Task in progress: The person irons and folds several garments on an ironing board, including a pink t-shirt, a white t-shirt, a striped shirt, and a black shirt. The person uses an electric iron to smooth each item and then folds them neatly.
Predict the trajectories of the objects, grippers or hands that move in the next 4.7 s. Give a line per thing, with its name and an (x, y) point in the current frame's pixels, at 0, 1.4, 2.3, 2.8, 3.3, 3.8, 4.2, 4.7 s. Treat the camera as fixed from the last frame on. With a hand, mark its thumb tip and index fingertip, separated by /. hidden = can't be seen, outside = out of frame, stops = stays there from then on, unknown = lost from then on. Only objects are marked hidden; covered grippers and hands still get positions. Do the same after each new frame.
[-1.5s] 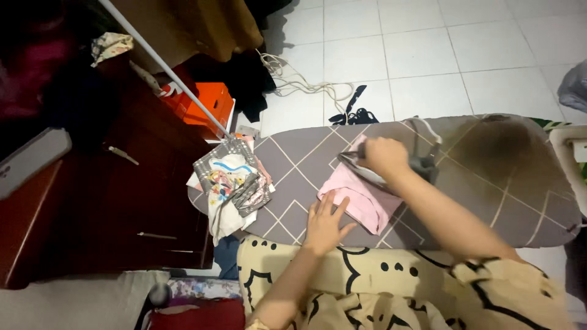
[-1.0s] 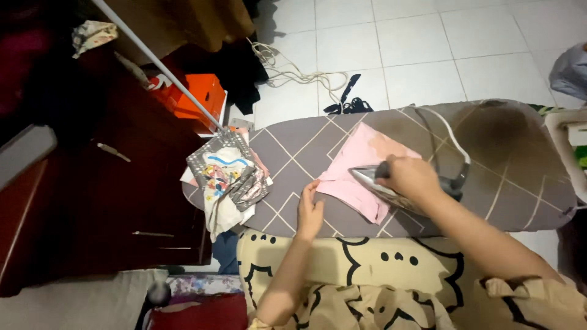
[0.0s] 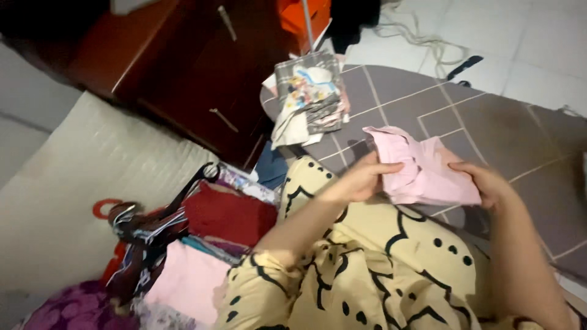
pink t-shirt: (424, 171) (202, 267) hidden hidden hidden hidden hidden hidden
white t-shirt with floral print: (301, 99) (301, 99) (425, 150) (485, 174) (505, 158) (491, 105) outside (480, 128)
left hand: (400, 167)/(405, 148) (161, 246)/(155, 233) (395, 156)/(396, 133) (485, 138)/(498, 129) (433, 124)/(478, 104) (447, 23)/(450, 16) outside (383, 117)/(383, 105)
right hand: (454, 166)/(447, 168) (261, 245)/(257, 240) (447, 132)/(440, 110) (514, 152)/(527, 122) outside outside outside (456, 199)/(454, 178)

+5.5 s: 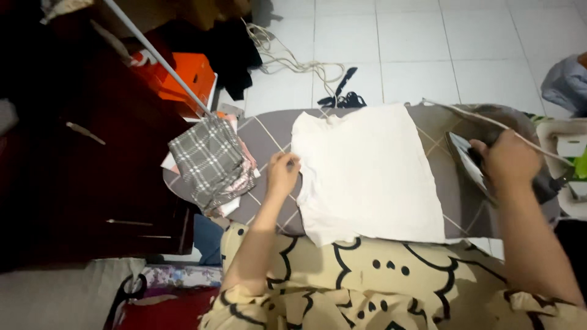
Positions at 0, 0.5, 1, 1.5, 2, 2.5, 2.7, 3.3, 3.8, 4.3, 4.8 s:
dark electric iron: (500, 165) (396, 138) (377, 137) (357, 141) (369, 164) (409, 160) (433, 164) (374, 202) (411, 213) (513, 165) (504, 179)
white t-shirt with floral print: (367, 174) (371, 188) (366, 183) (366, 183) (363, 189) (363, 179) (365, 177) (368, 176) (363, 169) (371, 173) (362, 163)
left hand: (298, 167)/(297, 162) (306, 156)/(303, 147) (299, 163)/(299, 157) (312, 199)/(302, 185) (310, 204)/(309, 193) (323, 237)/(322, 231) (322, 239)/(323, 232) (326, 255)/(326, 246) (319, 251)/(320, 243) (319, 251)/(319, 247) (311, 202)/(312, 199)
right hand: (469, 145)/(506, 141) (370, 148)/(387, 127) (353, 147)/(365, 127) (329, 141)/(347, 128) (345, 170)/(360, 151) (378, 159)/(400, 152) (402, 170)/(428, 158) (342, 210)/(356, 192) (377, 221)/(395, 205) (466, 153)/(507, 139) (430, 208)/(430, 201)

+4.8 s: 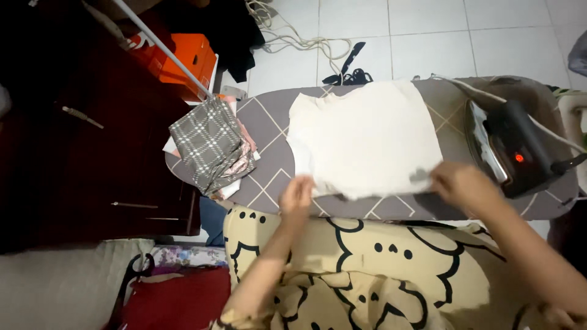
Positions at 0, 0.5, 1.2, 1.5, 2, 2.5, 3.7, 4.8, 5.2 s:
dark electric iron: (514, 147) (514, 147) (426, 157) (359, 166) (449, 139) (532, 150) (452, 132) (426, 135) (536, 128)
white t-shirt with floral print: (362, 140) (364, 140) (358, 140) (361, 132) (361, 132) (360, 136) (371, 154) (375, 152) (375, 152)
left hand: (310, 182)/(311, 178) (301, 154)/(289, 140) (300, 192)/(297, 180) (284, 178)/(279, 170) (292, 140)/(286, 128) (305, 115)/(305, 108) (311, 158)/(306, 140) (338, 172)/(333, 148) (350, 179)/(342, 149)
right hand: (434, 184)/(434, 177) (456, 124)/(472, 111) (396, 163)/(410, 147) (328, 168)/(340, 155) (412, 135)/(431, 126) (371, 97)/(366, 86) (421, 138)/(448, 119) (390, 128)/(410, 119) (473, 123)/(485, 117)

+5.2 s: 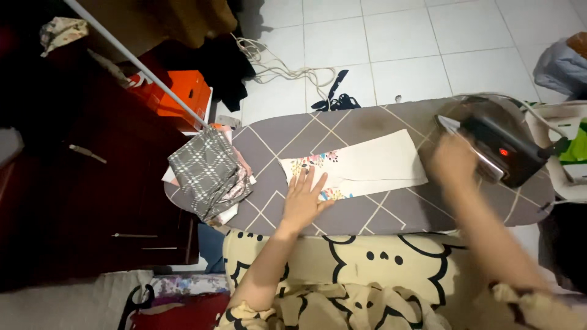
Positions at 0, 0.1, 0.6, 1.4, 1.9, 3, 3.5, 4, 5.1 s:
dark electric iron: (493, 147) (493, 147) (493, 147) (375, 164) (301, 175) (450, 168) (340, 169) (445, 159) hidden
white t-shirt with floral print: (356, 169) (351, 168) (320, 175) (313, 188) (313, 188) (333, 151) (325, 189) (329, 177) outside
left hand: (334, 201)/(325, 174) (335, 197)/(324, 174) (311, 171)/(295, 147) (294, 200)/(288, 188) (274, 209)/(275, 201) (324, 183)/(325, 171) (303, 223)/(297, 214) (324, 188)/(309, 174) outside
right hand: (439, 144)/(449, 138) (408, 166)/(422, 167) (318, 194)/(326, 164) unknown

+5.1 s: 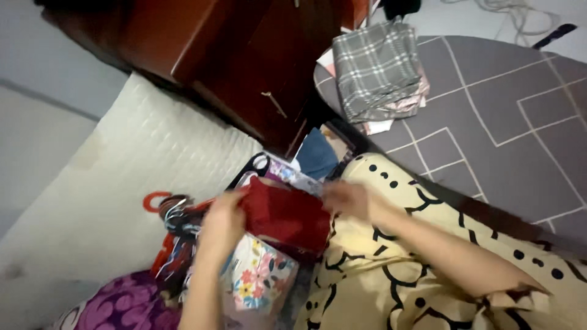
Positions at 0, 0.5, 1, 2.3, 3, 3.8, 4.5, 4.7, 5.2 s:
pink and navy striped shirt: hidden hidden hidden hidden (396, 81) (381, 86) (387, 50) outside (559, 132)
light blue-grey garment: hidden hidden (334, 143) (464, 79) (466, 109) (439, 92) (475, 79) stops
brown leopard-print garment: (338, 144) hidden hidden (433, 136) (432, 105) (432, 105) (438, 127) (420, 129) (416, 118)
left hand: (235, 213)/(241, 197) (353, 158)/(348, 143) (330, 173)/(327, 161) (412, 82)/(389, 49) (398, 103)/(386, 86) (391, 124)/(375, 125) (342, 30)/(352, 25) outside (535, 85)/(556, 69)
right hand: (331, 204)/(325, 192) (580, 179)/(585, 172) outside outside (475, 97)/(467, 97) (437, 101)/(431, 75) (423, 122)/(429, 104) (398, 110)/(402, 98) outside

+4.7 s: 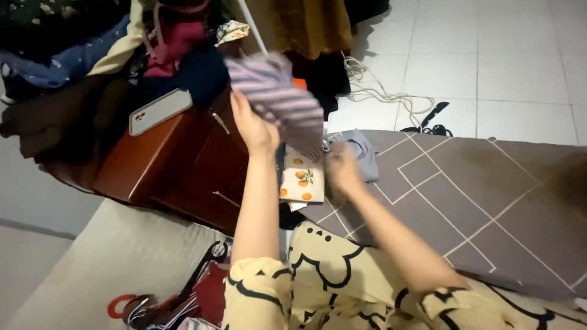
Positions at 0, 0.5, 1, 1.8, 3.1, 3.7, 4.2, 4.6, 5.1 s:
pink and navy striped shirt: (280, 99) (418, 167) (465, 190) (563, 146) (453, 194) (450, 203) (467, 194) (448, 211) (438, 217)
brown leopard-print garment: (334, 179) (315, 172) stops
left hand: (242, 100)/(249, 84) (388, 140)/(398, 129) (478, 155)/(488, 145) (492, 56)/(500, 55) (364, 147)/(363, 137) (367, 184)/(354, 166) (359, 203)/(355, 187) (369, 168)/(369, 158) (366, 137)/(368, 115)
right hand: (329, 169)/(331, 160) (480, 162)/(471, 138) (537, 175)/(557, 183) outside (511, 146)/(510, 141) (500, 177)/(497, 165) (578, 286)/(573, 271) (524, 189)/(522, 187) (532, 144)/(532, 140)

